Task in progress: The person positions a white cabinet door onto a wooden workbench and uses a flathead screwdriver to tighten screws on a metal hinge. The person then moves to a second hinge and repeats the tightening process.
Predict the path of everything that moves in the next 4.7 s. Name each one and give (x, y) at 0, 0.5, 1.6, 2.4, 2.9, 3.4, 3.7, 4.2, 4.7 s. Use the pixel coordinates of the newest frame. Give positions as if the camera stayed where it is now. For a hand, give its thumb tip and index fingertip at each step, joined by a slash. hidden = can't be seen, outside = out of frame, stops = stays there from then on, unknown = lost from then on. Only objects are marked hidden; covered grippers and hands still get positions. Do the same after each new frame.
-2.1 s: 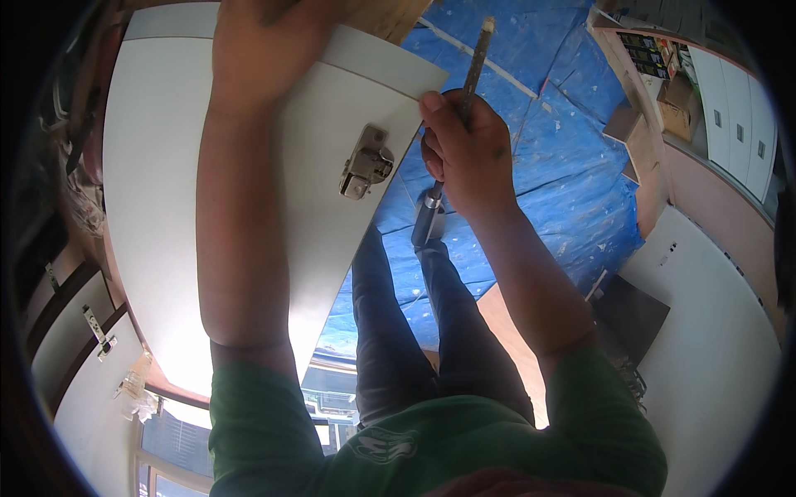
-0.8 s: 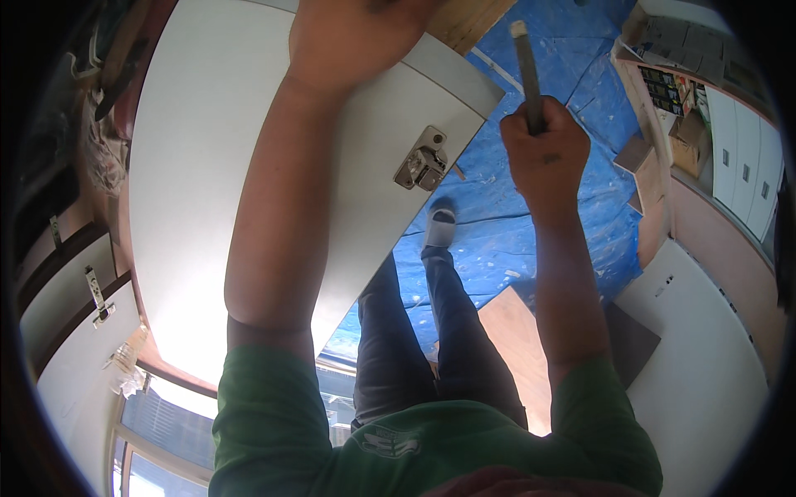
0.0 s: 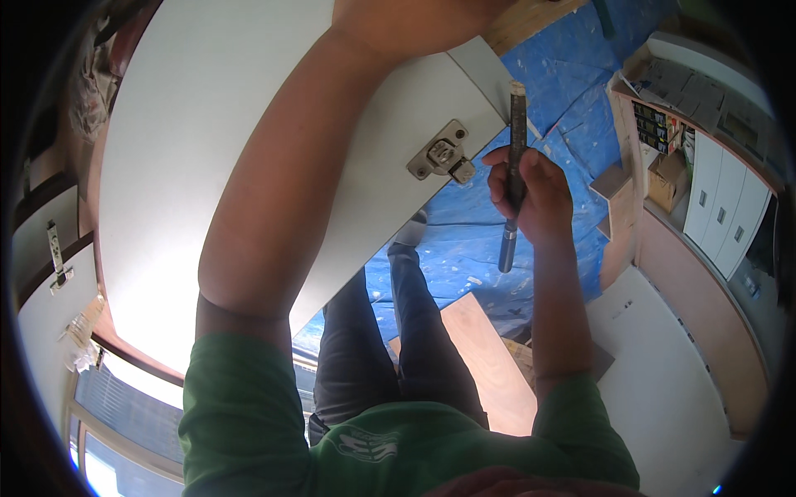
white cabinet door with metal hinge: (267, 137) (269, 142) (268, 143) (265, 151) (264, 156) (265, 158) (262, 162) (266, 160) (277, 146)
flat metal file with dark handle: (515, 178) (505, 185) (518, 185) (527, 182) (537, 178) (533, 180) (526, 183) (531, 177) (473, 237)
right hand: (532, 146)/(487, 160) (503, 157)/(482, 158) (515, 162)/(499, 162) (522, 157)/(503, 165) (532, 153)/(513, 170) (527, 155)/(506, 170) (525, 151)/(506, 173) (522, 158)/(512, 181) (470, 210)/(460, 228)

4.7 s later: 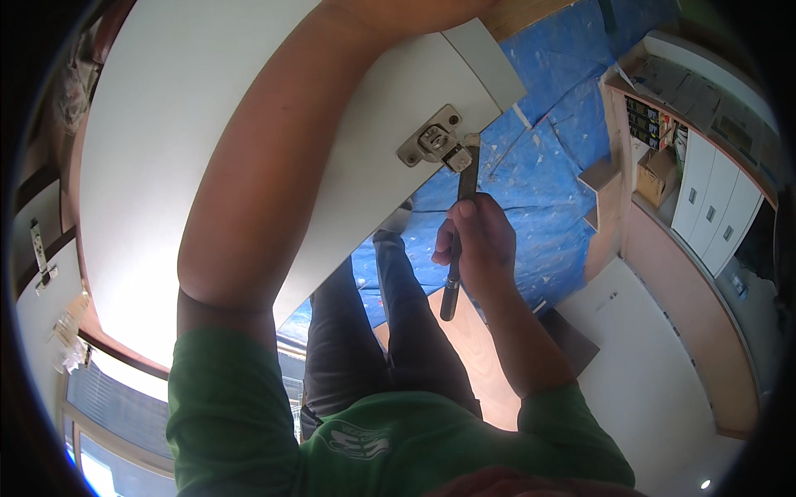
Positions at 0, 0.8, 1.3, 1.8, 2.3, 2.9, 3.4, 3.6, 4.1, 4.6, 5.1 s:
flat metal file with dark handle: (461, 226) (489, 232) (471, 224) (465, 223) (469, 214) (471, 229) (482, 201) (472, 226) (482, 197) (466, 234) (496, 187)
right hand: (459, 198)/(448, 216) (510, 189)/(480, 198) (468, 190)/(462, 198) (462, 169)/(456, 185) (465, 165)/(458, 186) (464, 170)/(462, 194) (477, 150)/(470, 173) (466, 170)/(463, 194) (471, 151)/(469, 175) (464, 180)/(461, 199) (497, 133)/(485, 159)

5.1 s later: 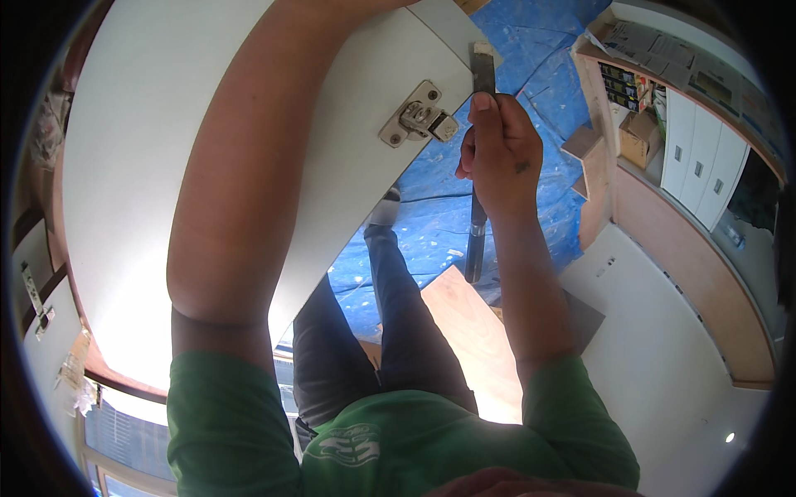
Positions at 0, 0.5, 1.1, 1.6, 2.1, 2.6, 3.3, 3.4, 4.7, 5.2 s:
white cabinet door with metal hinge: (241, 122) (237, 129) (234, 132) (236, 128) (235, 128) (232, 129) (235, 127) (236, 127) (233, 127) (234, 136)
flat metal file with dark handle: (483, 162) (440, 219) (439, 202) (439, 211) (434, 224) (441, 189) (446, 193) (445, 195) (435, 170) (421, 240)
right hand: (476, 107)/(467, 134) (434, 178)/(429, 199) (435, 154)/(428, 178) (428, 168)/(425, 189) (425, 173)/(421, 191) (438, 138)/(430, 162) (438, 142)/(432, 169) (439, 141)/(432, 168) (442, 113)/(427, 121) (422, 199)/(409, 215)

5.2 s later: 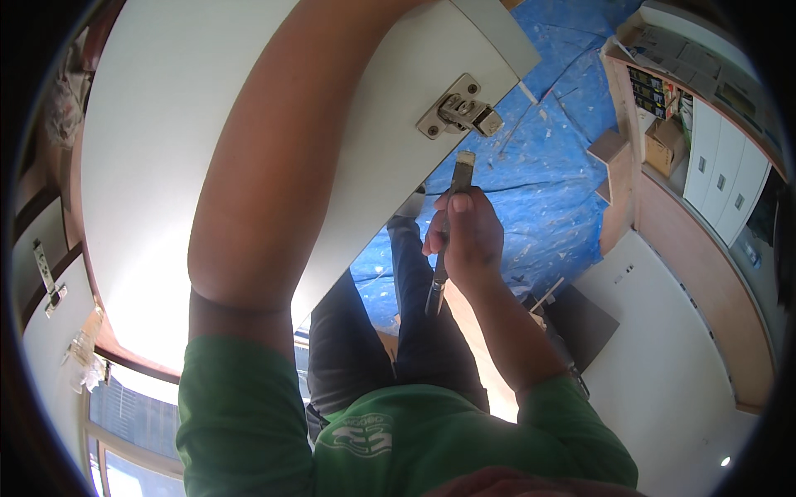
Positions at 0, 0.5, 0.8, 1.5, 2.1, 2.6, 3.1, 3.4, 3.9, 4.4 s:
white cabinet door with metal hinge: (265, 118) (262, 121) (262, 121) (261, 126) (260, 128) (261, 131) (259, 133) (258, 136) (260, 133) (261, 129)
flat metal file with dark handle: (450, 234) (457, 221) (465, 210) (464, 217) (471, 229) (482, 243) (452, 228) (458, 225) (459, 218) (453, 239)
right hand: (454, 193)/(439, 208) (452, 170)/(441, 196) (460, 166)/(451, 192) (451, 174)/(448, 200) (477, 177)/(460, 198) (515, 161)/(486, 198) (457, 182)/(445, 198) (450, 184)/(443, 202) (453, 170)/(445, 195) (444, 188)/(438, 211)

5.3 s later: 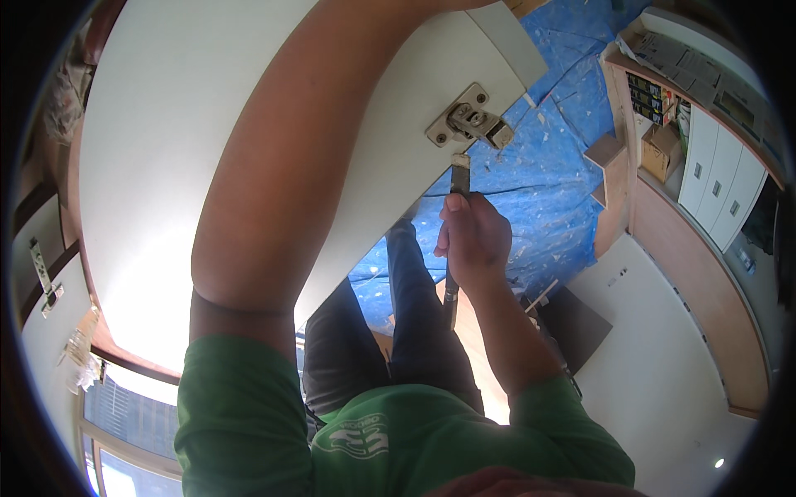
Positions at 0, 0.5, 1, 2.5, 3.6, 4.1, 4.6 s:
white cabinet door with metal hinge: (267, 122) (264, 123) (266, 120) (271, 109) (288, 87) (266, 102) (260, 108)
flat metal file with dark handle: (455, 241) (464, 222) (455, 233) (482, 170) (458, 219) (448, 224) (455, 228)
right hand: (452, 186)/(444, 208) (462, 163)/(448, 189) (460, 171)/(447, 198) (503, 110)/(482, 131) (458, 163)/(449, 178) (454, 160)/(447, 178) (456, 171)/(449, 184)

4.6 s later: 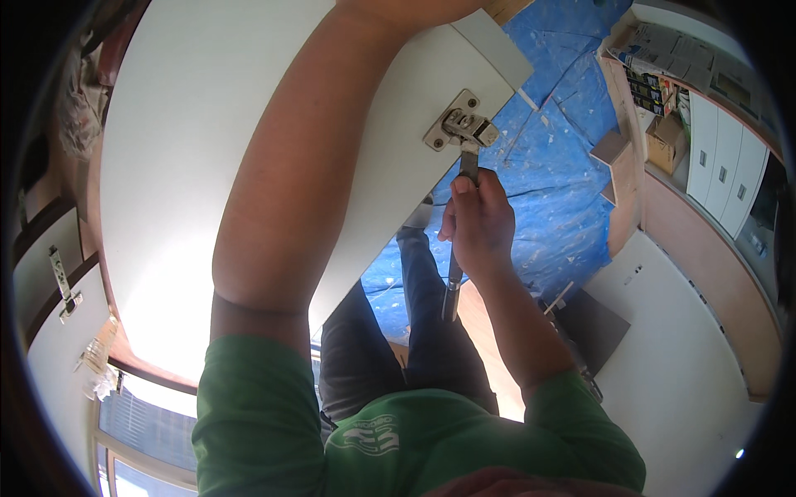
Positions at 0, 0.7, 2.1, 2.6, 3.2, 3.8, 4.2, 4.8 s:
white cabinet door with metal hinge: (274, 124) (274, 131) (274, 150) (274, 147) stops
flat metal file with dark handle: (461, 230) (483, 215) (480, 238) (476, 227) (541, 163) (554, 127) (541, 136) (538, 133)
right hand: (459, 175)/(453, 188) (492, 163)/(475, 179) (470, 165)/(470, 190) (494, 153)/(467, 177) (496, 171)/(497, 157) (491, 163)/(506, 145) (482, 166)/(502, 151) (483, 165)/(499, 150)

